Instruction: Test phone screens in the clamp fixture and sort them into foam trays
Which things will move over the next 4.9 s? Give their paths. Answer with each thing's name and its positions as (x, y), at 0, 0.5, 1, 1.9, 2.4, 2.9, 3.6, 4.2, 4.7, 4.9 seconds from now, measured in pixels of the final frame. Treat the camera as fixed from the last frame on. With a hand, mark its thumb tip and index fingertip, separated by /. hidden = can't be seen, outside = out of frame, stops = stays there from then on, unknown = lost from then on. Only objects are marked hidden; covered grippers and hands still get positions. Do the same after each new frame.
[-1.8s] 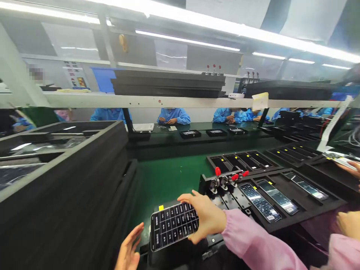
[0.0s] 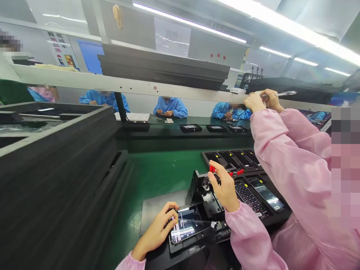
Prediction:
red toggle clamp handle: (212, 169) (208, 191) stops
left hand: (177, 217)/(177, 225) (178, 214)/(179, 208) (176, 233)/(177, 204) (171, 209)/(173, 197) (169, 216)/(173, 201) (154, 196)/(155, 188) (163, 178)/(163, 175) (166, 262)/(182, 205) (174, 258)/(175, 207) (174, 256)/(174, 208)
right hand: (211, 174)/(211, 163) (209, 211)/(212, 191) unknown

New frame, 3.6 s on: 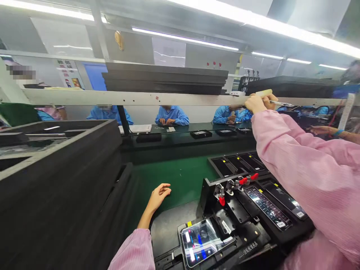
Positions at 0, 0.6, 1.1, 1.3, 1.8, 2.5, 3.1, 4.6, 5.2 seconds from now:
smartphone with yellow sticker: (201, 241) (200, 243) (199, 243) (200, 241) (202, 241) (210, 236) stops
black sliding fixture plate: (207, 261) (205, 265) (204, 264) (205, 262) (207, 262) (216, 256) stops
red toggle clamp handle: (222, 201) (222, 201) (221, 201) (221, 200) (223, 176) stops
red toggle clamp handle: (243, 181) (243, 181) (243, 181) (243, 181) (243, 181) (233, 196) stops
left hand: (171, 189)/(170, 186) outside/(194, 219) outside/(187, 222) outside/(185, 223) outside/(190, 231) outside/(202, 225) (200, 267)/(193, 221) (197, 267)/(192, 221) (201, 269)/(193, 222)
right hand: (239, 216)/(223, 209) (228, 213)/(232, 221) (217, 199)/(226, 208) (217, 198)/(227, 207) (248, 193)/(257, 195) (239, 215)/(241, 199) (231, 198)/(232, 198) stops

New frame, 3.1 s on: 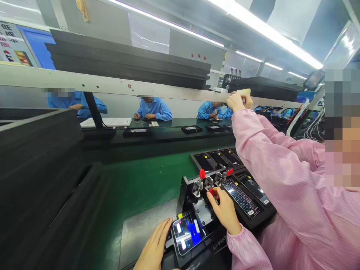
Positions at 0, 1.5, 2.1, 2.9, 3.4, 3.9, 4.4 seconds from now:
smartphone with yellow sticker: (188, 233) (186, 233) (187, 233) (199, 227) stops
black sliding fixture plate: (193, 253) (191, 253) (192, 254) (204, 243) stops
red toggle clamp handle: (212, 192) (211, 192) (212, 192) (219, 175) stops
red toggle clamp handle: (229, 172) (229, 172) (229, 172) (230, 173) (222, 186) stops
left hand: (176, 267)/(171, 221) (173, 267)/(170, 221) (176, 268)/(170, 222) (195, 253)/(190, 212) (194, 253)/(190, 214) stops
right hand: (209, 194)/(211, 193) (208, 193)/(210, 195) (209, 194)/(211, 194) (232, 179)/(230, 170) (226, 192)/(225, 186) (221, 188)/(219, 193) (220, 187)/(219, 194)

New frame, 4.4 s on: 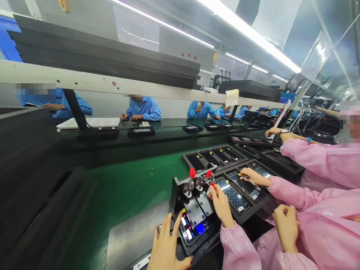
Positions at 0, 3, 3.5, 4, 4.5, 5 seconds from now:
smartphone with yellow sticker: (192, 228) outside outside outside outside outside
black sliding fixture plate: (196, 245) outside outside stops
red toggle clamp handle: (213, 185) (221, 174) stops
left hand: (183, 256)/(180, 214) outside outside outside outside outside/(73, 253)
right hand: (211, 187)/(210, 193) (163, 236)/(157, 239) (164, 247)/(144, 232) (164, 247)/(150, 221) outside/(104, 257) outside/(107, 253)

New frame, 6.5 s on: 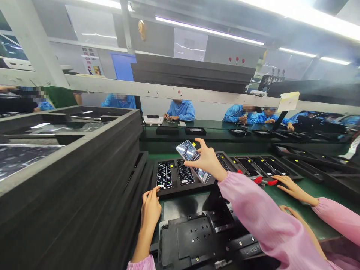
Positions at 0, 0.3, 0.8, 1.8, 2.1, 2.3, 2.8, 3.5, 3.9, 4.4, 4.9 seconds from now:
smartphone with yellow sticker: (194, 160) (198, 156) (200, 172) (204, 172) stops
smartphone with yellow sticker: (184, 173) (184, 173) (184, 173) (181, 174) (179, 179) (176, 186) (186, 241) (188, 237) (189, 236) (217, 231) (217, 229)
black sliding fixture plate: (188, 245) (188, 245) (188, 245) (188, 245) (188, 245) (188, 245) (188, 245) (188, 245) (210, 247) (241, 245) (242, 240)
red toggle clamp handle: (240, 173) (240, 173) (240, 173) (240, 173) (240, 173) (240, 173) (240, 173) (240, 173) (240, 173) (238, 174) (245, 186)
left hand: (156, 197)/(161, 187) (156, 198)/(161, 187) (152, 200)/(158, 189) (153, 196)/(158, 188) (155, 193)/(157, 187) (151, 197)/(151, 190) (168, 221)/(169, 214) (175, 219)/(175, 224) (176, 220)/(176, 224) (204, 218)/(204, 227) (202, 213)/(201, 222)
right hand: (186, 163)/(194, 141) (193, 153)/(199, 144) (194, 160)/(198, 155) (177, 175)/(182, 161) unknown

